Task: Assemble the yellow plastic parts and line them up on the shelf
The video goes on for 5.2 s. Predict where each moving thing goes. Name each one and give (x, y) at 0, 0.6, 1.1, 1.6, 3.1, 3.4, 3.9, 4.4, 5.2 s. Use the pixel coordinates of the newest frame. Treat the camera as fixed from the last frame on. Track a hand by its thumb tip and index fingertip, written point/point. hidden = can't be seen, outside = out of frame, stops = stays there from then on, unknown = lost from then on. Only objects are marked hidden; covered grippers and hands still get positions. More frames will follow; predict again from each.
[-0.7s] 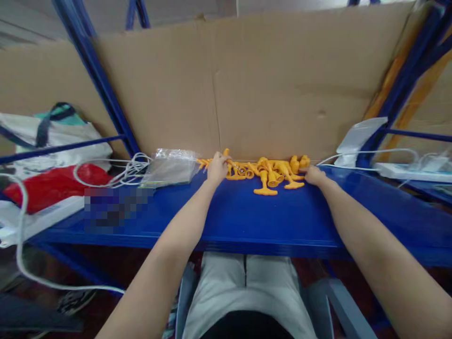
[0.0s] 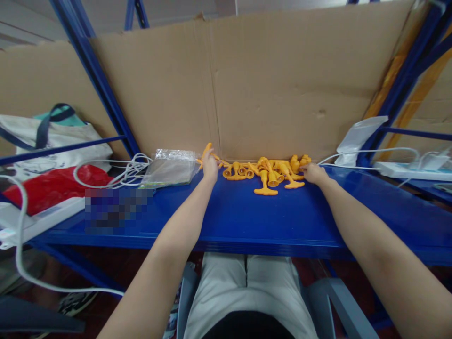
yellow T-handle corkscrew: (208, 151) (205, 160) (214, 131) hidden hidden hidden hidden hidden hidden
yellow T-handle corkscrew: hidden hidden hidden hidden hidden (230, 147) (242, 159) (240, 161) (237, 159)
yellow plastic corkscrew sleeve: hidden hidden hidden hidden hidden (253, 152) (262, 162) (263, 162) (258, 160)
left hand: (214, 153)/(214, 146) (212, 157)/(206, 154) (220, 147)/(220, 134) unknown
right hand: (304, 170)/(297, 168) (304, 170)/(297, 170) (304, 171)/(298, 171) (304, 171)/(297, 171) (289, 154)/(283, 153) (258, 148)/(251, 158) (257, 162)/(256, 159) (259, 165)/(259, 158) (262, 166)/(258, 158)

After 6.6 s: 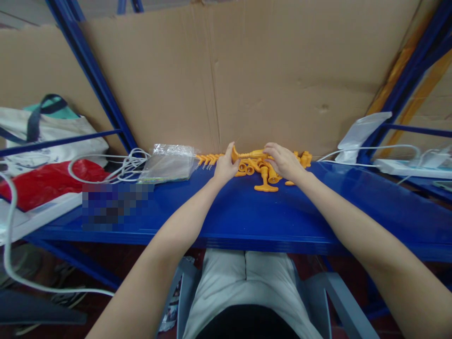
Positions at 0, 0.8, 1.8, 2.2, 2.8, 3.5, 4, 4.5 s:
yellow plastic corkscrew sleeve: (258, 153) (262, 160) (265, 161) (267, 159) (272, 160) (303, 156) (308, 159) (308, 160)
left hand: (237, 160)/(233, 142) (237, 162)/(236, 145) (236, 163)/(234, 145) (235, 163)/(232, 145) (233, 165)/(236, 157) stops
right hand: (266, 159)/(259, 154) (262, 163)/(257, 157) (266, 165)/(261, 159) (269, 163)/(261, 154) (271, 161)/(268, 156) (300, 159)/(300, 149) (304, 165)/(308, 159) (306, 169)/(305, 165)

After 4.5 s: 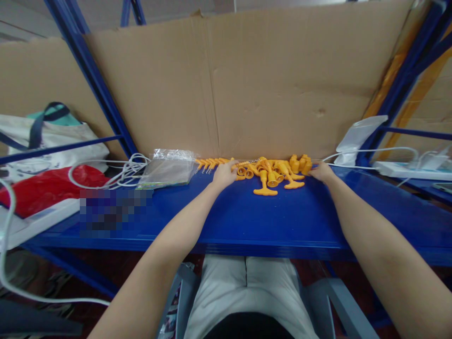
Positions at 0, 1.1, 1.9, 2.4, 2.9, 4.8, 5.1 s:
yellow T-handle corkscrew: (234, 167) (232, 161) (223, 153) (220, 150) (222, 160) hidden hidden
left hand: (235, 169)/(238, 163) (229, 170)/(235, 166) (225, 164)/(231, 158) (221, 168)/(225, 152) (224, 168)/(227, 163) unknown

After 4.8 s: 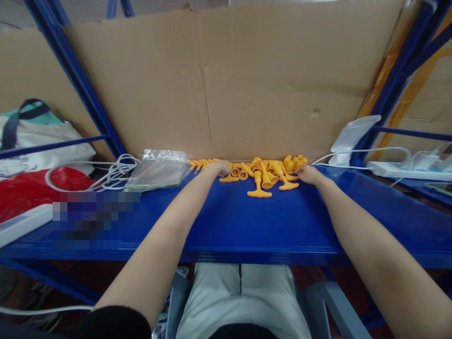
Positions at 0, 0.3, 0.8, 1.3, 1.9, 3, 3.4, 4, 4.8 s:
yellow T-handle corkscrew: (229, 178) (225, 177) (227, 152) (238, 151) (231, 164) (229, 163) (230, 164) stops
yellow plastic corkscrew sleeve: (230, 168) (229, 166) (241, 145) (262, 151) (253, 165) (252, 162) (253, 163) (253, 165) (262, 164)
right hand: (300, 174)/(292, 174) (299, 174)/(292, 174) (294, 160)/(290, 160) (267, 141)/(264, 155) (251, 159)/(259, 168) (252, 160)/(256, 162) (256, 169)/(258, 159) (256, 164)/(257, 162) (263, 169)/(259, 163)

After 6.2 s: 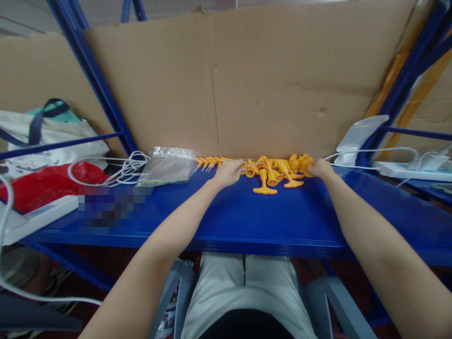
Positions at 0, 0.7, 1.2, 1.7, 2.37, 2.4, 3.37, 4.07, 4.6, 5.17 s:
yellow T-handle corkscrew: (235, 167) (230, 158) (227, 150) (228, 154) (230, 159) stops
yellow T-handle corkscrew: hidden hidden hidden hidden hidden hidden hidden (244, 140) (237, 156) (235, 161)
left hand: (243, 168)/(246, 166) (229, 160)/(232, 157) (226, 160)/(230, 154) (228, 165)/(230, 158) (235, 161)/(242, 155) (237, 162)/(243, 158) unknown
right hand: (306, 168)/(306, 167) (300, 160)/(299, 157) (284, 164)/(281, 163) (284, 164)/(281, 164) (284, 164)/(280, 164) (284, 164)/(281, 164) (273, 151)/(268, 150) (257, 151)/(253, 148) (256, 156)/(258, 157) (259, 159)/(263, 162)

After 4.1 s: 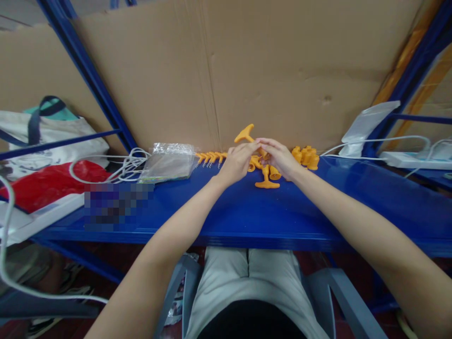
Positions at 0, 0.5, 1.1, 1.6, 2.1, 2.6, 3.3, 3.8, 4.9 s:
yellow T-handle corkscrew: (245, 134) (238, 151) (236, 156) (238, 154) (249, 161) (250, 161) (249, 162) (241, 162) (236, 163)
yellow plastic corkscrew sleeve: (261, 151) (259, 154) (260, 155) (263, 156) (267, 168) (267, 171) (267, 167) (264, 162) (297, 153)
left hand: (249, 157)/(261, 145) (237, 156)/(239, 140) (238, 160)/(236, 146) (239, 160)/(238, 146) (248, 165)/(253, 149) (248, 166)/(254, 149) (248, 168)/(248, 155) (243, 167)/(240, 157) (239, 167)/(235, 158)
right hand: (259, 145)/(254, 141) (258, 150)/(260, 151) (260, 152)/(265, 156) (262, 146)/(265, 158) (263, 173)/(266, 180) (257, 181)/(269, 181) (267, 170)/(265, 170) (260, 164)/(260, 161) (293, 161)/(296, 158)

